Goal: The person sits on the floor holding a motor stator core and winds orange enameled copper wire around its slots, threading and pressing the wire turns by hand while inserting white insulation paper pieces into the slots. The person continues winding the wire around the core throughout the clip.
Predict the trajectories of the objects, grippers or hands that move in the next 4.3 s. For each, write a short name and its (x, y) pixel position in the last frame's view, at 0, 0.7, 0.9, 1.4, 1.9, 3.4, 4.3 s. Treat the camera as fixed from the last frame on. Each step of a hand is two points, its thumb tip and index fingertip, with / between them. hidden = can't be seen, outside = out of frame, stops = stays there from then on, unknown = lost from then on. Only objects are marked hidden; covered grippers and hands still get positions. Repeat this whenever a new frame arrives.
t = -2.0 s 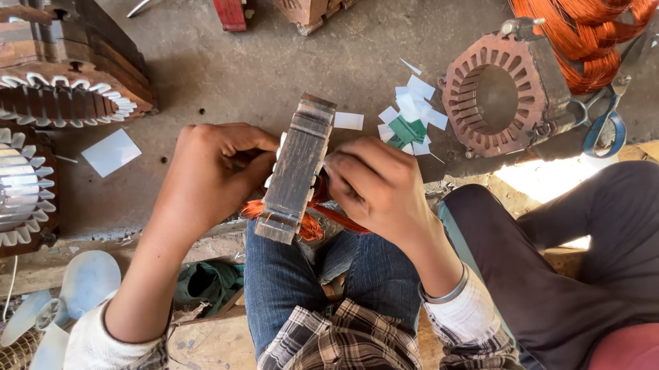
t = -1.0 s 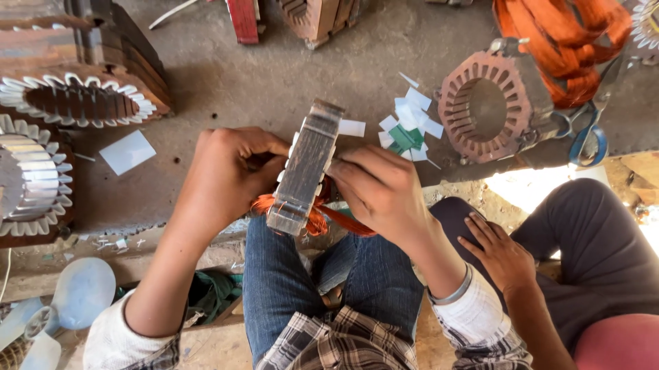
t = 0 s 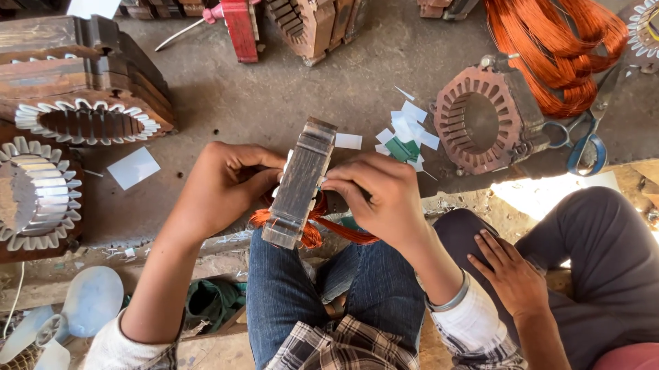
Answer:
steel stator core with white slot liners: (300, 183) (302, 183) (296, 189) (286, 193) (310, 173) (303, 184) (300, 173)
orange copper wire coil: (336, 228) (335, 261) (293, 278) (234, 271) (270, 214) (277, 265) (282, 255)
left hand: (283, 176)/(297, 167) (286, 232)/(258, 192) (249, 196)/(262, 152) (242, 168)/(216, 108) (280, 201)/(255, 198) (266, 212)/(264, 196) (269, 225)/(249, 199)
right hand: (331, 180)/(329, 176) (360, 226)/(355, 217) (360, 221)/(385, 174) (342, 224)/(342, 192) (312, 190)/(294, 148) (299, 197)/(285, 177) (296, 179)/(289, 157)

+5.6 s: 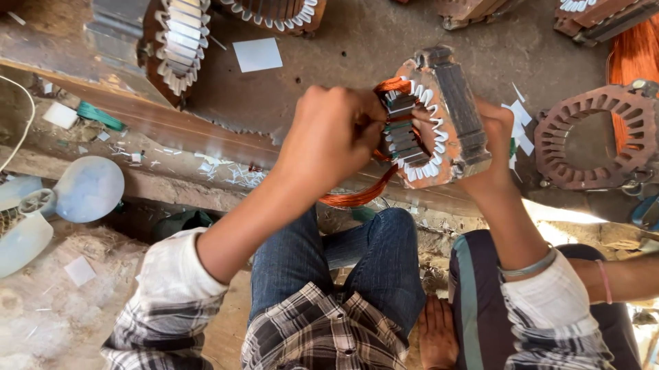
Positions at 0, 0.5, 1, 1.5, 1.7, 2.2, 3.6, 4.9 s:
steel stator core with white slot liners: (435, 118) (435, 118) (430, 118) (436, 123) (438, 120) (437, 124) (456, 151) (445, 133)
orange copper wire coil: (366, 188) (367, 188) (364, 187) (352, 188) (354, 185) (350, 188) (359, 192) (499, 174)
left hand: (367, 129)/(381, 117) (366, 129)/(373, 128) (363, 137)/(372, 124) (380, 123)/(366, 124) (383, 119)/(376, 119) (387, 123)/(380, 110) (444, 118)/(508, 102) (402, 136)/(411, 125)
right hand: (419, 125)/(420, 105) (421, 119)/(423, 104) (419, 120)/(418, 101) (420, 116)/(425, 102) (422, 118)/(423, 104) (421, 126)/(429, 112) (435, 129)/(441, 121) (457, 183)/(465, 175)

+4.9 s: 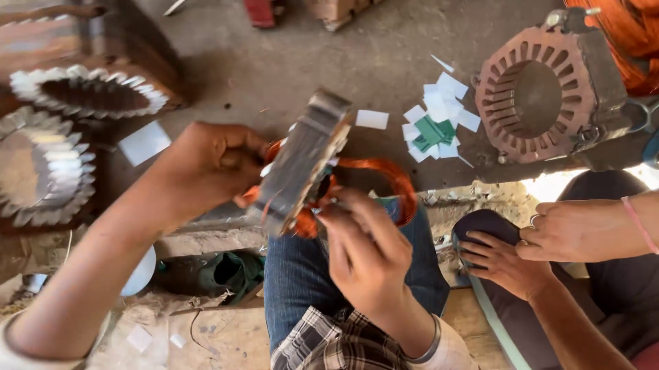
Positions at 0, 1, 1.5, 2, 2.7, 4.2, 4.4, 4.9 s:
steel stator core with white slot liners: (302, 162) (286, 180) (282, 180) (284, 179) (284, 178) (276, 200) (284, 196) (264, 195)
orange copper wire coil: (379, 180) (327, 223) (325, 226) (316, 235) (322, 233) (344, 203) (369, 215) (351, 223)
left hand: (264, 181)/(277, 161) (267, 170)/(283, 156) (269, 168)/(291, 154) (278, 165)/(323, 144) (259, 169)/(279, 164) (253, 194)/(261, 191) (263, 192)/(275, 184) (247, 180)/(262, 182)
right hand: (325, 213)/(325, 205) (367, 198)/(360, 189) (340, 215)/(348, 194) (340, 196)/(335, 190) (351, 204)/(344, 197) (326, 202)/(329, 206) (301, 226)/(300, 221) (453, 281)/(436, 250)

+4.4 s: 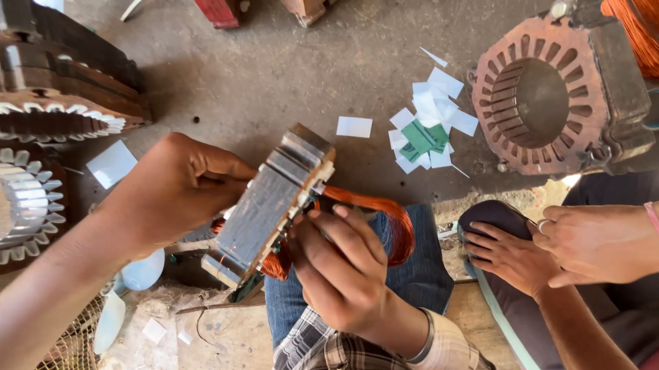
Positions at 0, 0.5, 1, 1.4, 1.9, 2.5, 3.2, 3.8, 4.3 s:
steel stator core with white slot liners: (270, 206) (249, 202) (254, 205) (267, 199) (252, 197) (258, 183) (266, 175) (268, 191) (268, 191)
orange copper wire coil: (379, 214) (368, 200) (318, 227) (332, 225) (328, 205) (383, 198) (352, 233) (353, 239) (353, 239)
small white insulation paper piece: (354, 126) (354, 126) (354, 126) (354, 126) (354, 126) (354, 126) (354, 126) (337, 246) (323, 339)
left hand: (252, 192)/(267, 180) (232, 180)/(250, 180) (269, 190)/(312, 146) (243, 196)/(255, 175) (239, 185)/(250, 183) (237, 198)/(252, 182) (235, 166)/(256, 151) (165, 281)/(166, 283) (328, 342)/(326, 314)
right hand: (291, 243)/(289, 236) (485, 256)/(467, 222) (477, 258)/(463, 222) (487, 254)/(467, 223) (490, 252)/(463, 234) (280, 230)/(284, 229) (422, 136)/(367, 98) (474, 216)/(465, 202) (344, 331)/(338, 330)

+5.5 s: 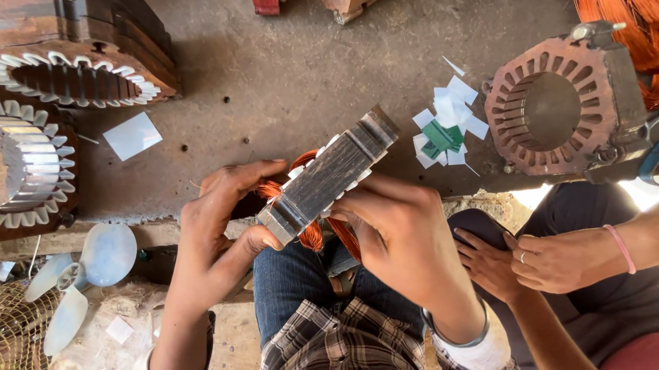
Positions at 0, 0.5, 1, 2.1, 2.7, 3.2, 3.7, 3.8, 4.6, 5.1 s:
steel stator core with white slot liners: (328, 176) (329, 174) (331, 175) (326, 172) (323, 172) (326, 179) (322, 162) (318, 165) (316, 160) (317, 174)
orange copper wire coil: (345, 234) (345, 236) (404, 209) (409, 192) (408, 196) (392, 222) (387, 217) (389, 219) (368, 214) (361, 213)
left hand: (283, 237)/(274, 164) (282, 234)/(278, 168) (284, 235)/(280, 173) (298, 240)/(280, 193) (301, 244)/(277, 198) (242, 175)/(235, 124) (375, 173)/(381, 143) (375, 176)/(383, 143) (367, 176)/(381, 132) (354, 275)/(377, 239)
right hand: (354, 210)/(334, 200) (353, 206)/(329, 196) (340, 220)/(327, 212) (346, 219)/(337, 206) (343, 221)/(336, 219) (430, 218)/(444, 197) (422, 229)/(419, 199) (442, 223)/(423, 198) (373, 247)/(386, 260) (386, 261)/(390, 262)

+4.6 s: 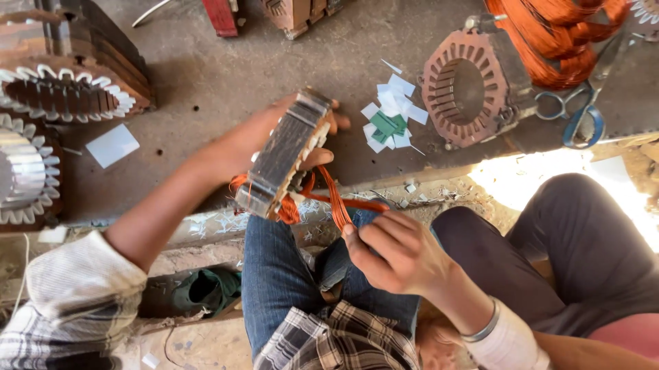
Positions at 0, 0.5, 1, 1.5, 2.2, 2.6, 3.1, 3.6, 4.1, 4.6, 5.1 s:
steel stator core with white slot liners: (285, 154) (284, 162) (284, 162) (284, 162) (286, 165) (280, 176) (275, 165) (279, 166) (281, 160) (294, 162) (292, 161)
orange copper wire coil: (340, 203) (330, 199) (355, 206) (354, 196) (316, 196) (311, 188) (306, 187) (303, 186) (302, 183) (310, 199) (307, 204)
left hand: (330, 164)/(340, 127) (329, 255)/(343, 218) (342, 222)/(341, 210) (337, 233)/(331, 216) (299, 174)/(311, 175) (268, 176)/(288, 166) (270, 155)/(289, 147) (254, 162)/(263, 159) (262, 168)/(275, 161) (269, 164)/(291, 146) (269, 171)/(286, 148)
right hand: (346, 232)/(359, 243) (356, 241)/(360, 242) (421, 197)/(403, 192) (368, 185)/(355, 177) (335, 170)/(325, 149) (329, 200)/(321, 186) (305, 210)/(303, 192) (316, 198)/(306, 190) (310, 172)/(317, 167) (323, 171)/(315, 162) (325, 173)/(322, 164)

